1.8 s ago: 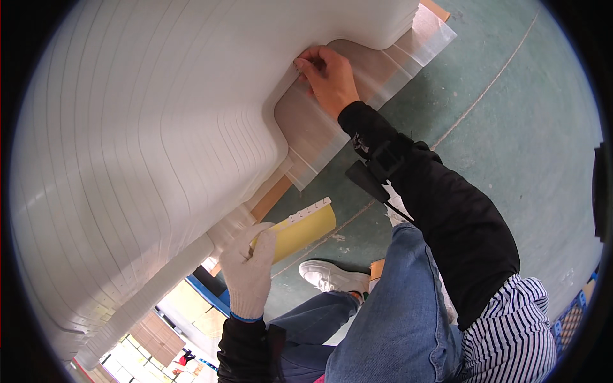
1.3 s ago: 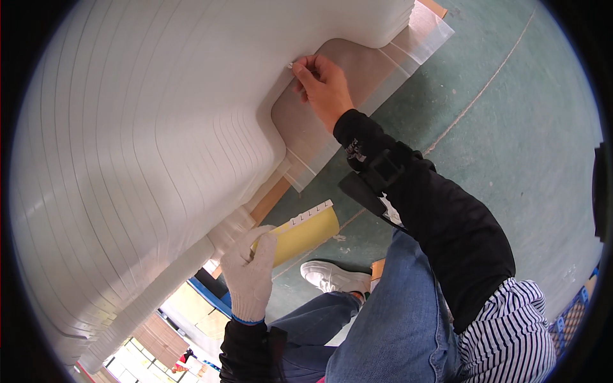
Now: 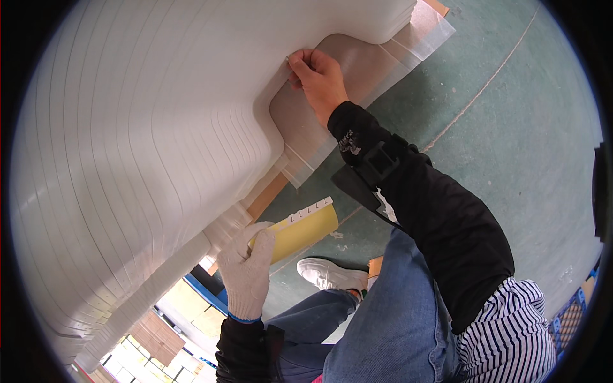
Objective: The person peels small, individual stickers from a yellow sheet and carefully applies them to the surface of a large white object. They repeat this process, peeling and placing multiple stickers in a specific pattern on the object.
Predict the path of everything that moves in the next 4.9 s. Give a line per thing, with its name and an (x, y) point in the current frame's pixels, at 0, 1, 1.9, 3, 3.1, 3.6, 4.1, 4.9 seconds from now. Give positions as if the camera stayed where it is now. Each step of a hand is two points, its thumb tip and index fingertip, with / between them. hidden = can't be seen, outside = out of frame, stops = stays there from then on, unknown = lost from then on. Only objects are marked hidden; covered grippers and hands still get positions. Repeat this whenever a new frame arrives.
small white number sticker: (292, 218) (293, 218) (293, 217) (286, 56) (286, 55) (286, 56) (290, 57) (290, 61)
right hand: (290, 58)/(289, 63) (308, 61)/(298, 60) (302, 215)/(300, 210) (289, 55)/(290, 57) (289, 55)/(290, 57) (288, 55)/(291, 60) (302, 60)/(293, 68) (304, 198)/(297, 198)

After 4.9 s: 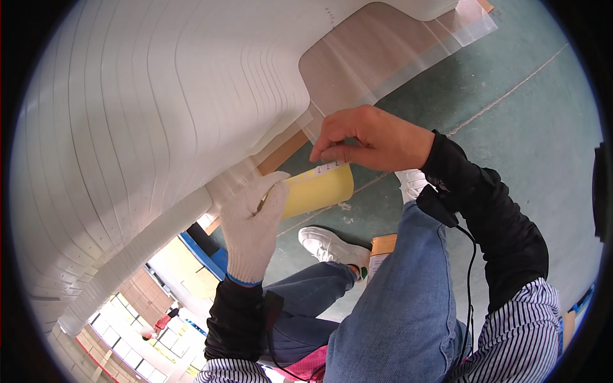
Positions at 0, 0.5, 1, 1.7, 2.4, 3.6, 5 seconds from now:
small white number sticker: (320, 169) (313, 165) (327, 9) (323, 11) (323, 8) (332, 9) (332, 9)
small white number sticker: (327, 167) (324, 164) (321, 162) (322, 163) (323, 162) (324, 161) (317, 154)
right hand: (328, 157)/(320, 157) (317, 169)/(318, 161) (327, 17)/(323, 20) (324, 13)/(319, 18) (322, 12)/(320, 18) (340, 70)/(325, 75) (324, 159)/(324, 151)

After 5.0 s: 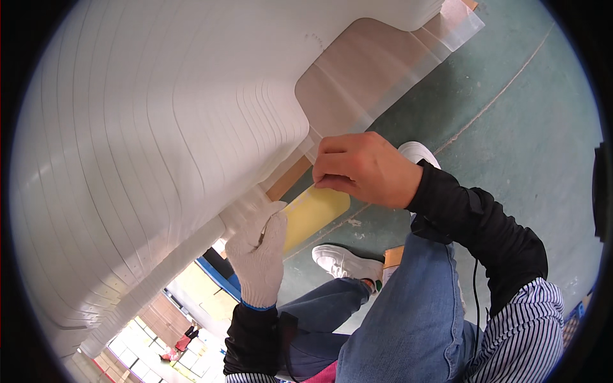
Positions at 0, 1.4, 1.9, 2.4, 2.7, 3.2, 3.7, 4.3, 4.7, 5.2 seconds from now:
small white number sticker: (317, 184) (308, 31) (307, 31) (313, 35) stops
small white number sticker: hidden (319, 177) (320, 176) (321, 174) (321, 175) (324, 173) (312, 175) (305, 171) (315, 172) (314, 174)
left hand: (277, 218)/(276, 208) (269, 214)/(277, 211) (269, 212)/(278, 210) (270, 212)/(278, 208) (268, 212)/(279, 213) (277, 215)/(275, 204) (263, 212)/(268, 206) (262, 212)/(269, 207) (268, 216)/(270, 205) (270, 216)/(273, 206)
right hand: (325, 186)/(324, 178) (312, 33)/(309, 37) (307, 33)/(307, 39) (317, 37)/(307, 52) (318, 32)/(304, 42) (331, 171)/(317, 165) (323, 177)/(322, 168) (326, 175)/(319, 166) (324, 170)/(322, 165) (336, 176)/(329, 169)

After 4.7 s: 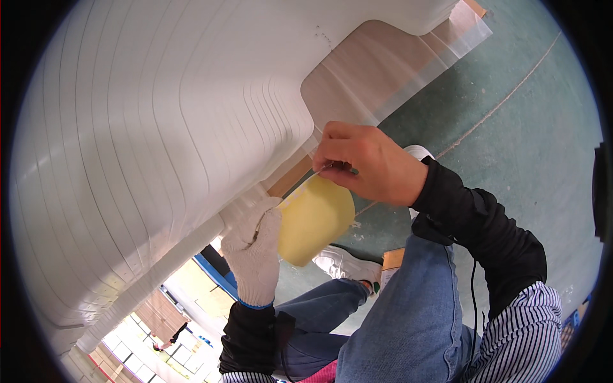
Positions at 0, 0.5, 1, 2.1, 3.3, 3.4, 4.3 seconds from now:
small white number sticker: (320, 171) (319, 173) (322, 39) (308, 31) (315, 32) stops
small white number sticker: hidden hidden (324, 164) (323, 163) (333, 172) (332, 172) (315, 25)
right hand: (329, 170)/(327, 164) (340, 176)/(333, 169) (328, 44)/(326, 48) (312, 30)/(313, 40) (339, 169)/(342, 161) (338, 169)/(341, 161) (318, 31)/(315, 33)

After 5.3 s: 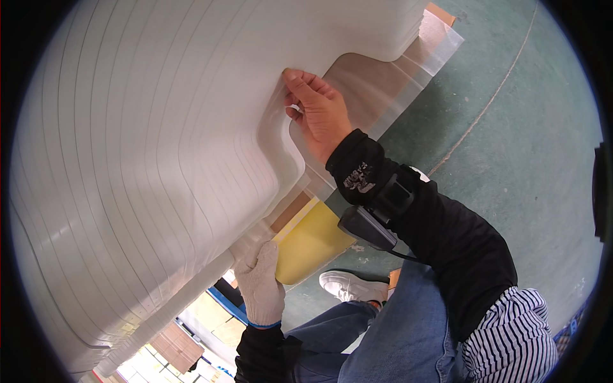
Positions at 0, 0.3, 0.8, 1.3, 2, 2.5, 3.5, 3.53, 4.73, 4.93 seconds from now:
yellow-backed sticker sheet: (311, 241) (314, 241) (308, 238) (309, 232) (331, 227) (295, 370) outside stops
left hand: (268, 245)/(279, 243) (269, 243)/(282, 241) (267, 244)/(277, 241) (272, 247)/(276, 241) (343, 281)/(329, 248) (261, 343)/(256, 322) outside outside outside outside
right hand: (288, 71)/(287, 80) (294, 75)/(301, 91) (311, 87)/(318, 103) (330, 190)/(319, 187) (348, 210)/(329, 200) (255, 338)/(209, 288) outside outside outside outside

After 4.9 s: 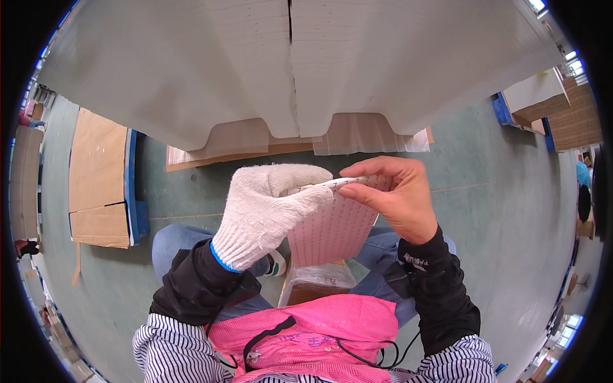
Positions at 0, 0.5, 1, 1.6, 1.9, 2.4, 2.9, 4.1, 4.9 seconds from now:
yellow-backed sticker sheet: (331, 222) (335, 221) (334, 219) (328, 226) (325, 223) (319, 217) (310, 214) (321, 201) (326, 191)
left hand: (327, 189)/(323, 180) (329, 191)/(323, 183) (322, 193)/(320, 184) (312, 189)/(309, 181) (310, 187)/(306, 180) (300, 189)/(296, 182) (289, 188)/(287, 182) (290, 185)/(285, 179) (292, 173)/(284, 142)
right hand: (344, 187)/(342, 173) (347, 188)/(346, 181) (344, 187)/(344, 182) (344, 186)/(340, 183) (342, 185)/(339, 182) (340, 183)/(335, 180) (341, 181)/(338, 184) (361, 169)/(357, 168) (368, 159)/(363, 156)

